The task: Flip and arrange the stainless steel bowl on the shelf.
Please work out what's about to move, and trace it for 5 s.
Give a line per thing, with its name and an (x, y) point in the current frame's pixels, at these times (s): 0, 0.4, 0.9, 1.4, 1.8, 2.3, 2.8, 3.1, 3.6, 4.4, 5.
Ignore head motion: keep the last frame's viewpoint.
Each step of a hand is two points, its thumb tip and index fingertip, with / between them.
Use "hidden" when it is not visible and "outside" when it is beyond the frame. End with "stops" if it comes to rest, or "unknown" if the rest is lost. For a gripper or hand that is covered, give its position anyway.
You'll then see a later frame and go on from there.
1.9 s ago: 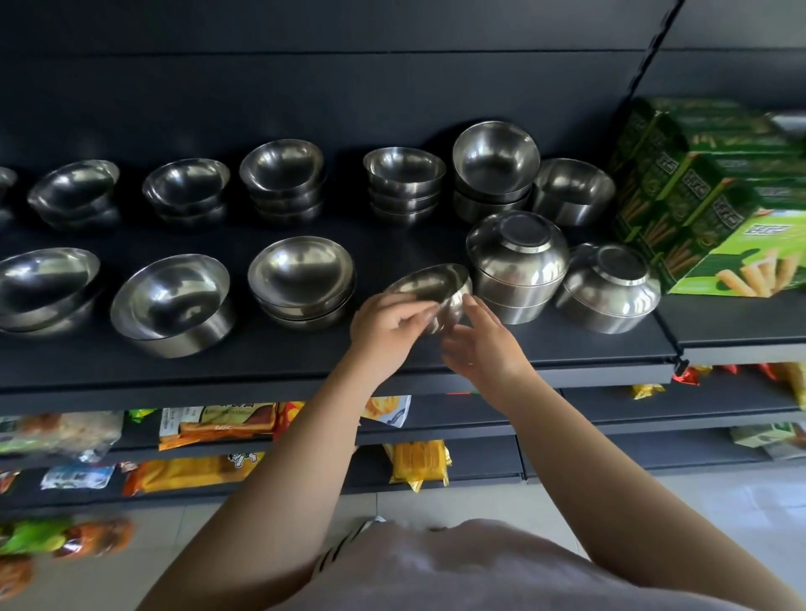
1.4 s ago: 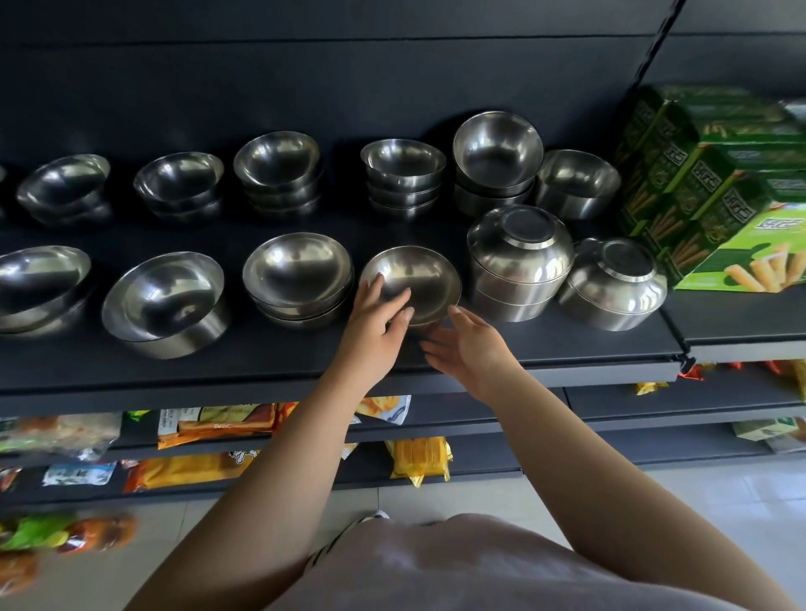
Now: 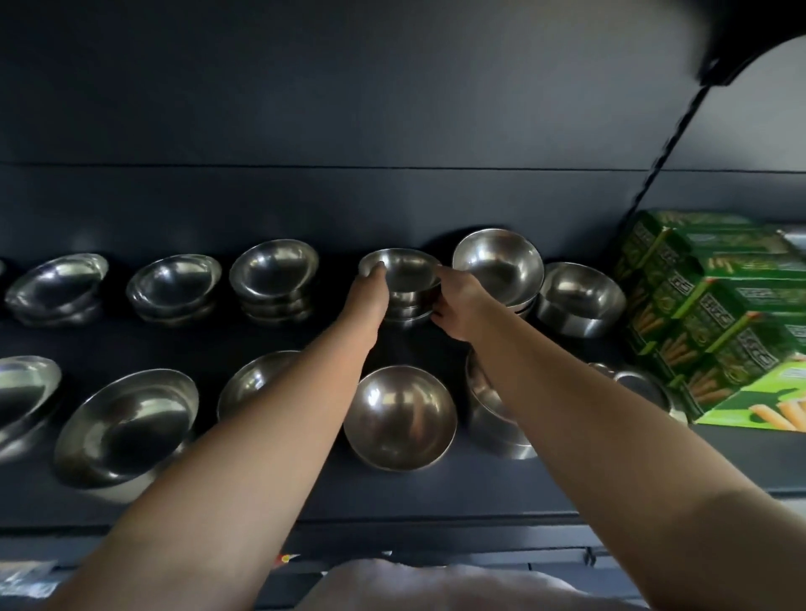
stack of large deep steel bowls: (496, 413) (496, 413) (496, 413) (526, 398) (529, 400) (546, 455) (568, 439) (576, 448) (561, 445) (556, 433) (549, 409)
left hand: (385, 260)/(383, 267) (380, 269)/(377, 274) (374, 269)/(371, 274) (479, 359)/(484, 349) (493, 375)/(468, 388) (512, 409)/(486, 422) (523, 424)/(518, 414) (554, 452)/(512, 395) (543, 413)/(501, 430) (576, 489)/(477, 400) (554, 433)/(483, 392)
right hand: (425, 266)/(420, 275) (423, 269)/(422, 281) (436, 276)/(434, 287) (537, 327)/(553, 333) (539, 360)/(547, 351) (572, 406)/(562, 428) (611, 383)/(572, 421) (605, 398)/(561, 424) (578, 451)/(584, 390) (575, 465)/(567, 398) (588, 433)/(573, 378)

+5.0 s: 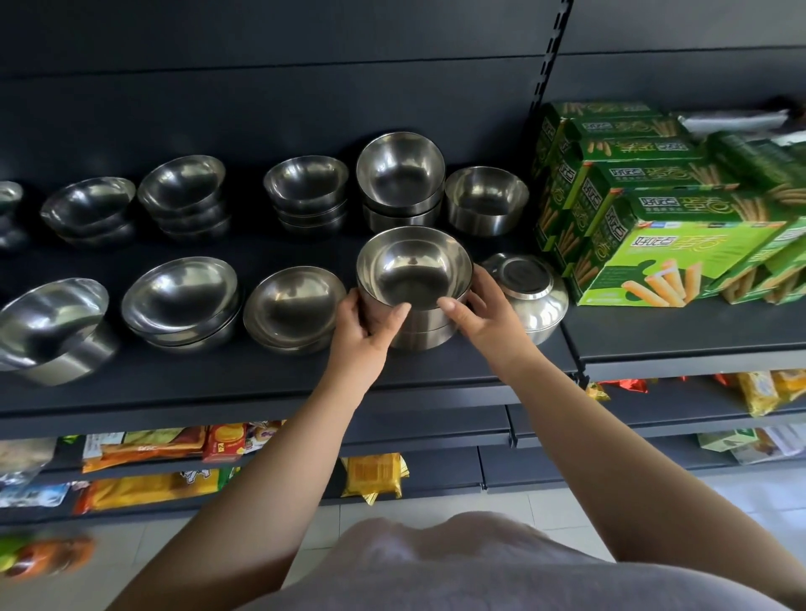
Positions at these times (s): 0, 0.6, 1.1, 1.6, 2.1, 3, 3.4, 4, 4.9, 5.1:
deep steel bowl: (526, 295) (526, 295) (526, 295) (526, 295) (526, 295) (526, 295) (531, 308) (524, 323) (560, 311) (542, 312)
left hand: (414, 304)/(373, 284) (352, 235)/(359, 241) (367, 166)/(355, 178) (368, 163)/(368, 174) (368, 168)/(372, 175) (426, 162)/(444, 164) (529, 280)/(521, 269) (512, 321)/(478, 333) (535, 294)/(494, 269) (527, 316)/(485, 289)
right hand: (430, 296)/(444, 261) (460, 240)/(478, 239) (445, 162)/(440, 177) (411, 124)/(434, 140) (413, 139)/(423, 153) (520, 256)/(521, 259) (531, 300)/(541, 279) (549, 305)/(561, 292) (615, 299)/(586, 303) (586, 307)/(580, 299)

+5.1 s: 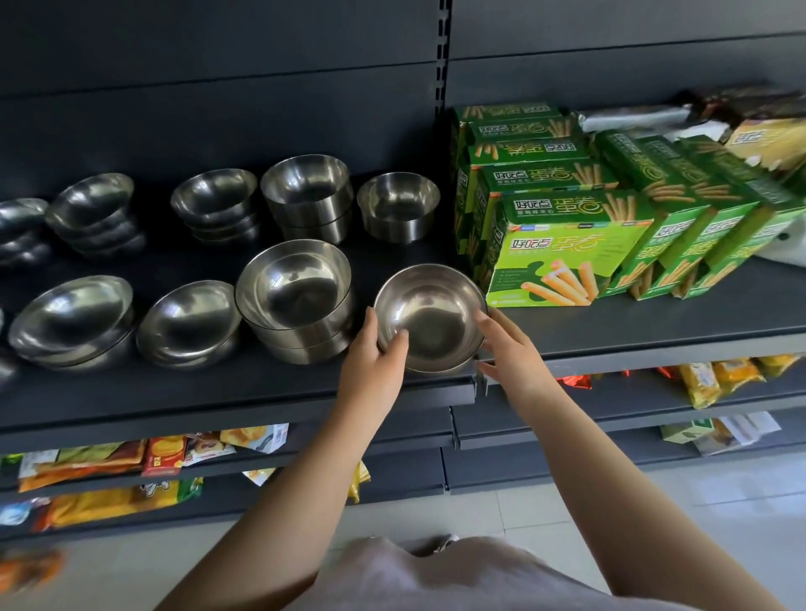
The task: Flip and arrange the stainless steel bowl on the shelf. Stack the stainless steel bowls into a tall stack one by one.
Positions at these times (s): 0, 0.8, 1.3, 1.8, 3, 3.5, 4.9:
deep steel bowl: (429, 317) (423, 296) (422, 306) stops
left hand: (405, 323)/(373, 296) (409, 328)/(382, 306) (323, 376)/(332, 368) outside outside outside outside
right hand: (471, 311)/(479, 302) (467, 297)/(461, 302) (406, 353)/(409, 366) outside outside outside outside

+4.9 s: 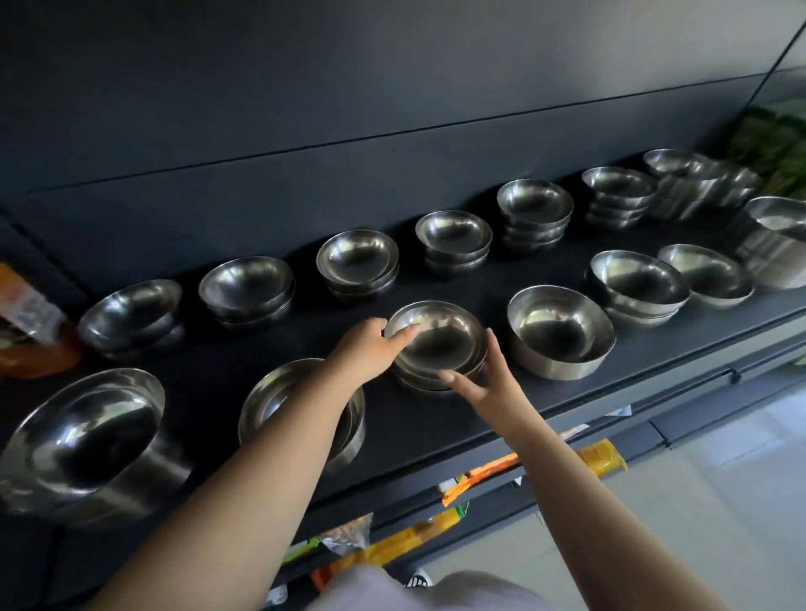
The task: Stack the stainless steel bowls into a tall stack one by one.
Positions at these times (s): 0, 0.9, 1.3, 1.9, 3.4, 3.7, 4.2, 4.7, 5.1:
pair of shallow steel bowls: (437, 345) (136, 251) (90, 285) (114, 295) stops
wide deep steel bowl: (560, 331) (560, 331) (560, 331) (560, 331) (550, 330) (543, 330) (424, 324) (298, 384) (305, 385)
left hand: (420, 322)/(398, 351) (43, 221)/(66, 231) outside/(19, 256) (11, 246)/(36, 260) (518, 320)/(504, 332) (539, 328)/(506, 329) (416, 357)/(374, 343) (252, 437)/(224, 413) (247, 438)/(230, 408)
right hand: (439, 375)/(484, 327) (121, 258)/(158, 221) (37, 231)/(105, 238) (112, 230)/(165, 245) (616, 339)/(620, 337) (604, 326)/(595, 314) (494, 308)/(487, 310) (351, 359)/(351, 382) (352, 375)/(345, 397)

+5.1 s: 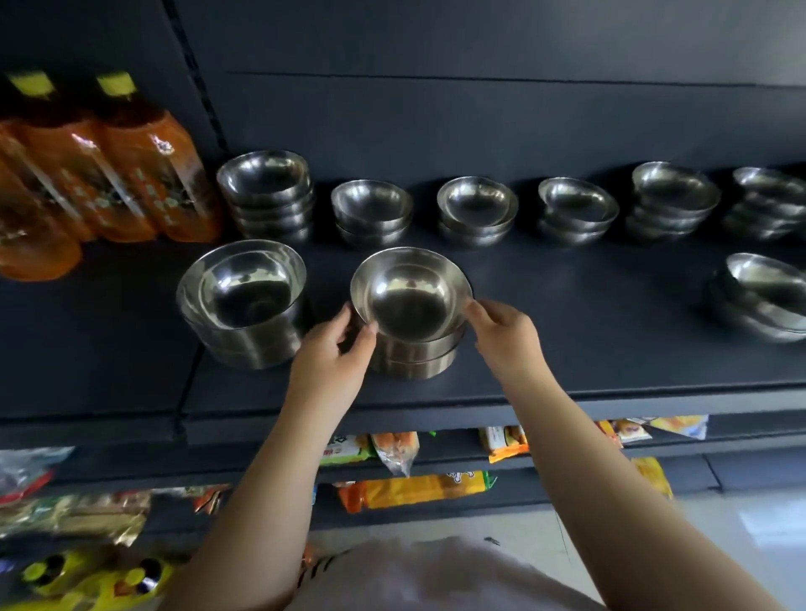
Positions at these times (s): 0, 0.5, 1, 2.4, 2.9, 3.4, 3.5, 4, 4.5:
pair of small steel bowls: (477, 210) (477, 210) (477, 210) (371, 170) (364, 185) (369, 182) stops
left hand: (373, 320)/(356, 295) (358, 284)/(337, 267) (460, 198)/(455, 206) (311, 192)/(295, 214) (316, 196)/(302, 218) (349, 192)/(333, 213) (355, 194)/(338, 212) (381, 229)/(360, 235) (387, 233)/(371, 246)
right hand: (469, 296)/(454, 316) (463, 278)/(459, 300) (497, 214)/(494, 235) (396, 175)/(394, 177) (393, 167)/(402, 191) (399, 188)/(398, 202) (399, 181)/(400, 200) (457, 188)/(442, 218) (546, 202)/(541, 220)

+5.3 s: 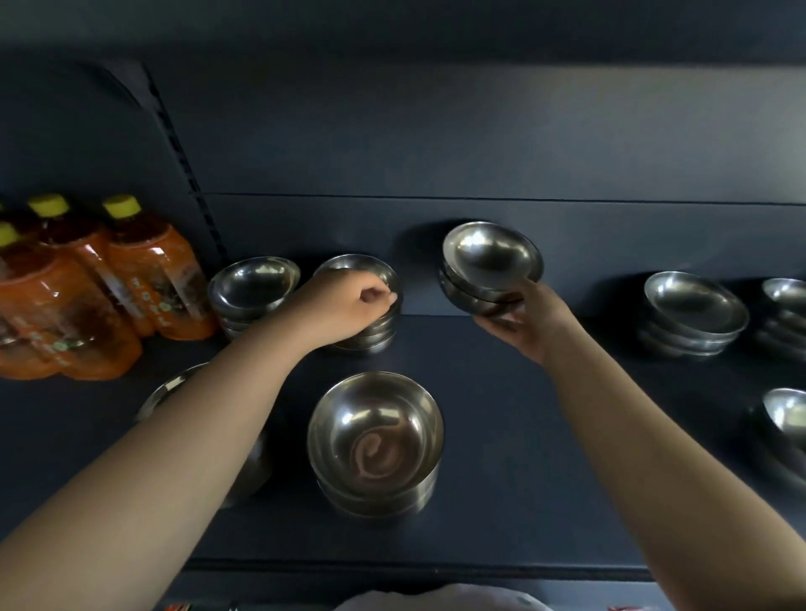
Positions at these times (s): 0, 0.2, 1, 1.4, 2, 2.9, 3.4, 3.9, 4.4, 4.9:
pair of small steel bowls: (490, 267) (408, 233) (237, 267) (244, 268) stops
left hand: (395, 291)/(391, 298) (341, 273)/(339, 277) (148, 314)/(160, 314) (214, 317)/(227, 311) outside outside outside outside outside outside
right hand: (495, 286)/(498, 283) (423, 250)/(425, 252) (252, 263)/(261, 269) (269, 262)/(278, 279) outside outside outside outside outside outside

